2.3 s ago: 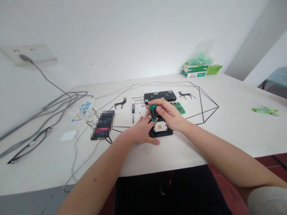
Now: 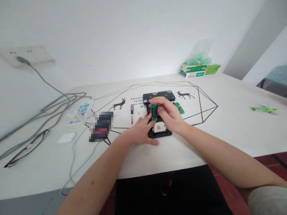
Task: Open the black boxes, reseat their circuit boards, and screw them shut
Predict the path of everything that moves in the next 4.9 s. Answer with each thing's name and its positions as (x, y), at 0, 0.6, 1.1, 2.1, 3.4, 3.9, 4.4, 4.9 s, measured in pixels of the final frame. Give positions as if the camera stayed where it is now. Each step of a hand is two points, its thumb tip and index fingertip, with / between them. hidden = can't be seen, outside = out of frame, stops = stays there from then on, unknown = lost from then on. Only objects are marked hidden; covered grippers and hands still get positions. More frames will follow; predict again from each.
green and black screwdriver: (154, 115) (158, 113) (154, 115) (153, 112) (166, 103) (165, 108) stops
left hand: (160, 145)/(156, 121) (161, 145)/(156, 121) (160, 144)/(156, 120) (160, 145)/(157, 119) (139, 115)/(141, 107) (163, 138)/(162, 120) (163, 138)/(160, 116) (164, 138)/(156, 114)
right hand: (158, 109)/(151, 106) (153, 112)/(154, 106) (158, 108)/(149, 101) (152, 112)/(149, 100) (168, 99)/(166, 90) (165, 105)/(161, 95) stops

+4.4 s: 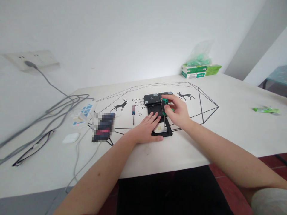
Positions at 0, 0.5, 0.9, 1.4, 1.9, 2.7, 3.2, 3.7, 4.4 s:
right hand: (166, 107)/(160, 98) (166, 107)/(160, 98) (166, 107)/(160, 99) (164, 104)/(161, 103) (167, 100)/(164, 102) (169, 101)/(163, 99) (159, 109)/(168, 101) (168, 101)/(162, 98) (167, 104)/(164, 99)

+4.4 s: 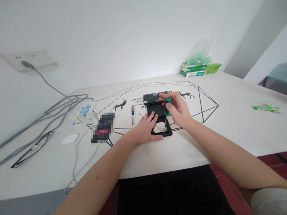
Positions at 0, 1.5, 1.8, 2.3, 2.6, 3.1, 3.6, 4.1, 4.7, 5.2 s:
green and black screwdriver: (168, 108) (166, 107) (168, 105) (173, 96) (177, 96) (187, 95) (187, 100) (189, 105) stops
silver metal plate with yellow pad: (160, 127) (160, 127) (160, 127) (160, 127) (160, 127) (160, 127) (160, 127) (159, 126) (163, 123) (175, 122)
left hand: (165, 138)/(157, 115) (164, 138)/(157, 115) (164, 136)/(157, 115) (151, 119)/(152, 120) (140, 117)/(142, 117) (139, 115)/(140, 109) (159, 130)/(154, 114) (159, 134)/(153, 114) (158, 128)/(154, 114) (156, 126)/(154, 115)
right hand: (166, 104)/(163, 98) (161, 103)/(164, 95) (163, 100)/(169, 93) (169, 95)/(174, 88) (174, 96)/(173, 91) (185, 97)/(185, 94) (183, 102)/(184, 98) (161, 138)/(158, 130) (167, 128)/(158, 121) (182, 129)/(175, 125)

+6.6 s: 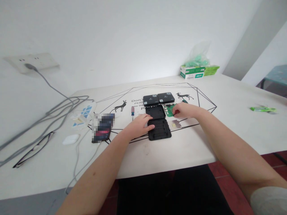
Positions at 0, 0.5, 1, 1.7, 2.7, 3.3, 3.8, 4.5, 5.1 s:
green circuit board: (171, 110) (170, 105) (150, 113) (156, 111) stops
left hand: (154, 125)/(154, 120) (153, 124)/(153, 120) (150, 110)/(151, 110) (153, 117)/(147, 109) (149, 116)/(149, 117) (149, 116)/(149, 117) (150, 119)/(148, 117) (151, 117)/(149, 119) (150, 117)/(147, 120)
right hand: (178, 117)/(175, 118) (174, 105)/(174, 107) (156, 118)/(154, 120) (163, 110)/(164, 106) (159, 114)/(158, 112) (159, 120)/(159, 111) (161, 118)/(161, 116) (161, 115)/(160, 116) (161, 115)/(162, 114)

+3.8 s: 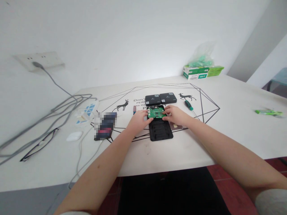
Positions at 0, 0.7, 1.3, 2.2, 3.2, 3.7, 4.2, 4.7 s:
silver metal plate with yellow pad: (175, 126) (175, 126) (175, 126) (175, 126) (175, 124) (175, 120) (160, 129) (160, 129)
left hand: (152, 119)/(150, 117) (152, 117)/(151, 119) (152, 117)/(148, 119) (151, 118)/(152, 118) (150, 117)/(151, 116) (152, 135)/(153, 127) (155, 138)/(156, 122) (154, 138)/(155, 128)
right hand: (163, 118)/(162, 116) (163, 115)/(162, 116) (163, 115)/(163, 114) (162, 117)/(161, 115) (180, 130)/(178, 119) (180, 124)/(175, 118) (164, 136)/(164, 129) (163, 137)/(163, 130)

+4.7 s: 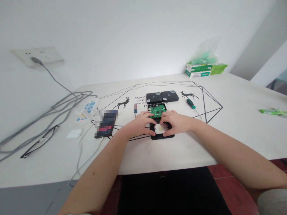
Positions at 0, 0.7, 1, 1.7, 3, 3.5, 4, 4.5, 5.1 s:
green and black screwdriver: (193, 106) (193, 106) (193, 106) (185, 102) (172, 101) stops
left hand: (155, 136)/(156, 126) (155, 135)/(156, 126) (154, 132)/(155, 124) (140, 115)/(141, 116) (162, 119)/(160, 123) stops
right hand: (164, 136)/(165, 129) (164, 135)/(163, 127) (167, 113)/(168, 111) (181, 99)/(183, 93) (171, 98)/(175, 89) (172, 98)/(176, 88) stops

